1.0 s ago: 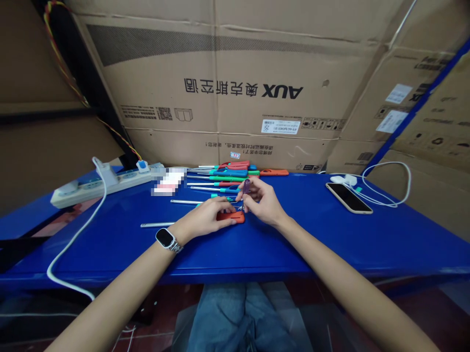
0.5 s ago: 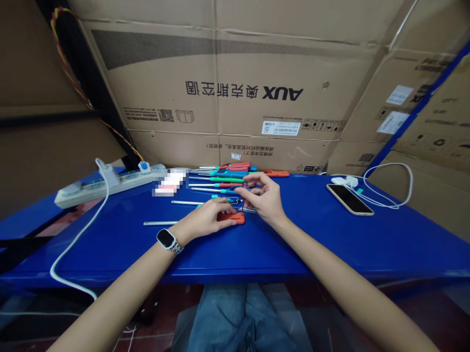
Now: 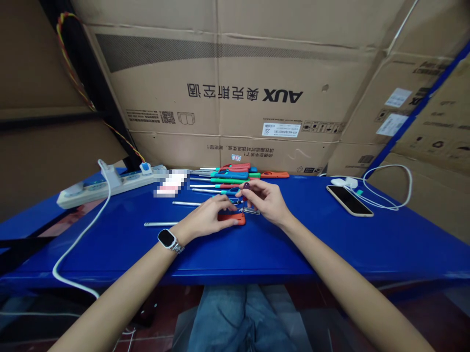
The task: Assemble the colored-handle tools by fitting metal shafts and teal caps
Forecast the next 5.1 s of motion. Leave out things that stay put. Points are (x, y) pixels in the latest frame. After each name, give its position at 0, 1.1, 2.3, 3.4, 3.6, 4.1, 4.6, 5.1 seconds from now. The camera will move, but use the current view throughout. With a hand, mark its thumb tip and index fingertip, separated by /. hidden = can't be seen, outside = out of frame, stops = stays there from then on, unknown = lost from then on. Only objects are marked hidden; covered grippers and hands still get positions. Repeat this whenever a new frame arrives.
metal lighter shaft: (159, 224) (158, 236) stops
left hand: (240, 219)/(239, 212) (254, 185)/(250, 186) (251, 182)/(251, 184) (251, 183)/(248, 185) (252, 183)/(243, 181) stops

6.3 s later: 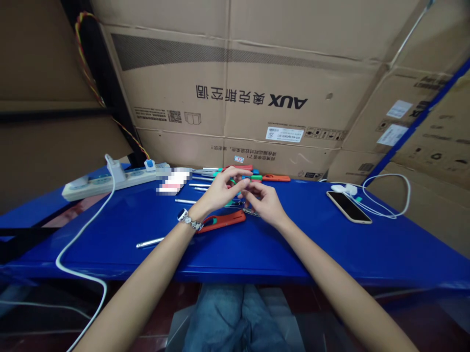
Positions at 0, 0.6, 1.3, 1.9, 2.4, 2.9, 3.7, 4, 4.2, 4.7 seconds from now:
orange utility lighter body: (223, 221) (223, 221) (223, 221) (222, 222) (219, 224) (237, 196) (235, 184) stops
small precision screwdriver: (245, 190) (253, 180) (267, 219) hidden hidden (268, 218) stops
metal lighter shaft: (153, 242) (153, 242) (153, 242) (143, 244) (143, 244) (206, 182) (211, 154) (211, 156) (211, 157) (207, 160)
left hand: (251, 181)/(252, 180) (243, 187)/(241, 190) (239, 215)/(240, 216) (226, 203)/(228, 205) (221, 198)/(221, 200) (207, 161)/(205, 169) (229, 174)/(231, 178) (237, 182)/(232, 178) (239, 189)/(235, 179) (236, 183)/(237, 184)
right hand: (240, 191)/(240, 193) (249, 184)/(248, 186) (254, 205)/(258, 205) (240, 222)/(241, 211) (225, 231)/(223, 215) (238, 200)/(242, 200) (237, 192)/(242, 196) (235, 194)/(241, 196) (236, 194)/(241, 196) (238, 190)/(240, 196)

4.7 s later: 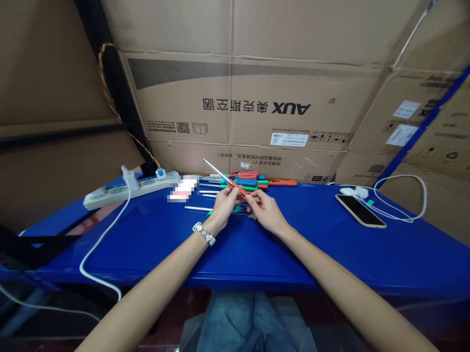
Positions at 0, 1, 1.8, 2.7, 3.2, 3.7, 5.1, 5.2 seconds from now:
orange utility lighter body: (242, 192) (248, 201) (238, 201) (228, 202) (240, 188) (279, 177) (289, 188) (289, 188)
orange lighter casing half: hidden hidden (242, 185) (246, 183) (255, 187) (286, 182) stops
left hand: (243, 189)/(244, 189) (248, 190)/(235, 194) (238, 186)/(233, 189) (241, 200)/(242, 202) (254, 164)/(248, 173) (272, 167)/(270, 166) (235, 189)/(238, 190) (229, 193)/(233, 195)
right hand: (245, 196)/(247, 202) (247, 193)/(246, 195) (245, 190)/(244, 189) (249, 187)/(244, 188) (253, 190)/(251, 186) (288, 189)/(284, 176) (251, 204)/(252, 199) (253, 204)/(255, 199)

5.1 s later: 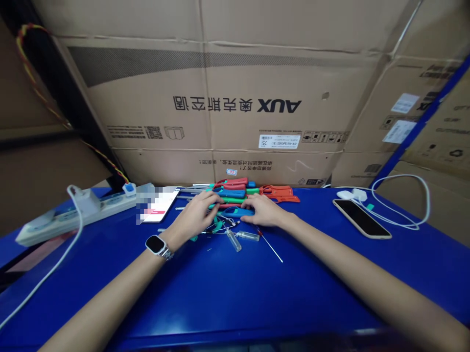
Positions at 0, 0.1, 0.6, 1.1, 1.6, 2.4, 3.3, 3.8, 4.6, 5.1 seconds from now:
blue utility lighter: (239, 212) (238, 212) (255, 205) (242, 249) (255, 273) (254, 268) (254, 279) (258, 286) stops
teal collar cap: (221, 209) (219, 212) (233, 200) (216, 222) (227, 234) (225, 233) (226, 239) (225, 239) (206, 195) (199, 196)
left hand: (219, 205)/(224, 205) (212, 211)/(218, 211) (212, 220)/(216, 218) (219, 204)/(220, 208) (230, 217)/(235, 219) (229, 215)/(233, 216) (231, 219)/(233, 223) (231, 221)/(234, 223) (213, 186)/(213, 190) (208, 183)/(201, 197)
right hand: (241, 219)/(242, 212) (242, 219)/(245, 213) (252, 208)/(259, 204) (224, 234)/(231, 232) (225, 229)/(224, 239) (225, 225)/(224, 237) (225, 227)/(223, 243) (222, 230)/(227, 240) (225, 228)/(224, 239) (223, 230)/(222, 241)

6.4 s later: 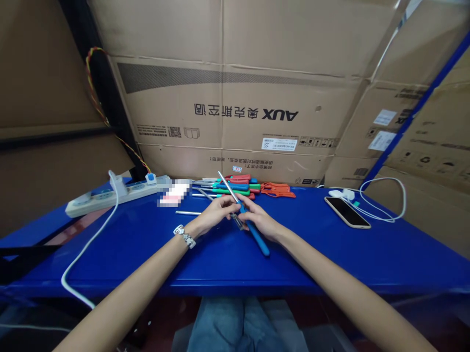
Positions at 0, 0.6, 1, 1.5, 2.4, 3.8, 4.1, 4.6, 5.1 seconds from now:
blue utility lighter: (255, 231) (255, 236) (255, 234) (236, 212) (226, 232) (228, 237) (234, 230) (228, 233) (225, 233)
small precision screwdriver: hidden hidden hidden hidden hidden (268, 231) (269, 231) (245, 206) (243, 207)
left hand: (243, 206)/(242, 209) (218, 217)/(213, 222) (228, 197)/(226, 204) (229, 199)/(227, 195) (210, 231)/(201, 230) (236, 244)/(239, 235) (243, 228)/(241, 231) (241, 238)/(241, 229) (239, 236)/(240, 228)
right hand: (239, 218)/(231, 196) (236, 221)/(230, 205) (241, 223)/(231, 202) (229, 222)/(229, 201) (230, 237)/(234, 236) (259, 210)/(263, 209) (256, 211)/(260, 214) (244, 195)/(247, 192) (243, 203)/(245, 198)

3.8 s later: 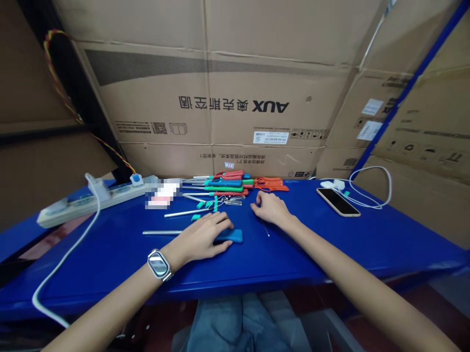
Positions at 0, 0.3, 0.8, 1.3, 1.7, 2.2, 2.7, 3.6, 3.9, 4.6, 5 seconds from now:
blue utility lighter: (222, 236) (228, 227) (222, 231) (219, 231) (219, 232) (219, 232) (219, 232) (215, 232) stops
small precision screwdriver: (263, 225) (264, 225) (238, 203) (236, 203) (234, 203) (234, 204) (236, 205) (236, 192) (236, 197) stops
left hand: (231, 242)/(233, 232) (238, 224)/(236, 228) (236, 235)/(236, 226) (234, 234)/(234, 225) (233, 234)/(235, 224) (234, 233)/(236, 225) (234, 234)/(236, 224) (235, 187)/(237, 187) (241, 191)/(237, 196) (243, 193)/(238, 193) (239, 189)/(243, 189)
right hand: (253, 205)/(257, 204) (250, 206)/(255, 209) (236, 191)/(239, 188) (236, 199)/(237, 194) (230, 194)/(234, 193) (231, 190)/(237, 194) (231, 188)/(231, 193) (229, 196)/(233, 196) (229, 204)/(232, 197) (229, 205)/(231, 197) (235, 202)/(231, 205)

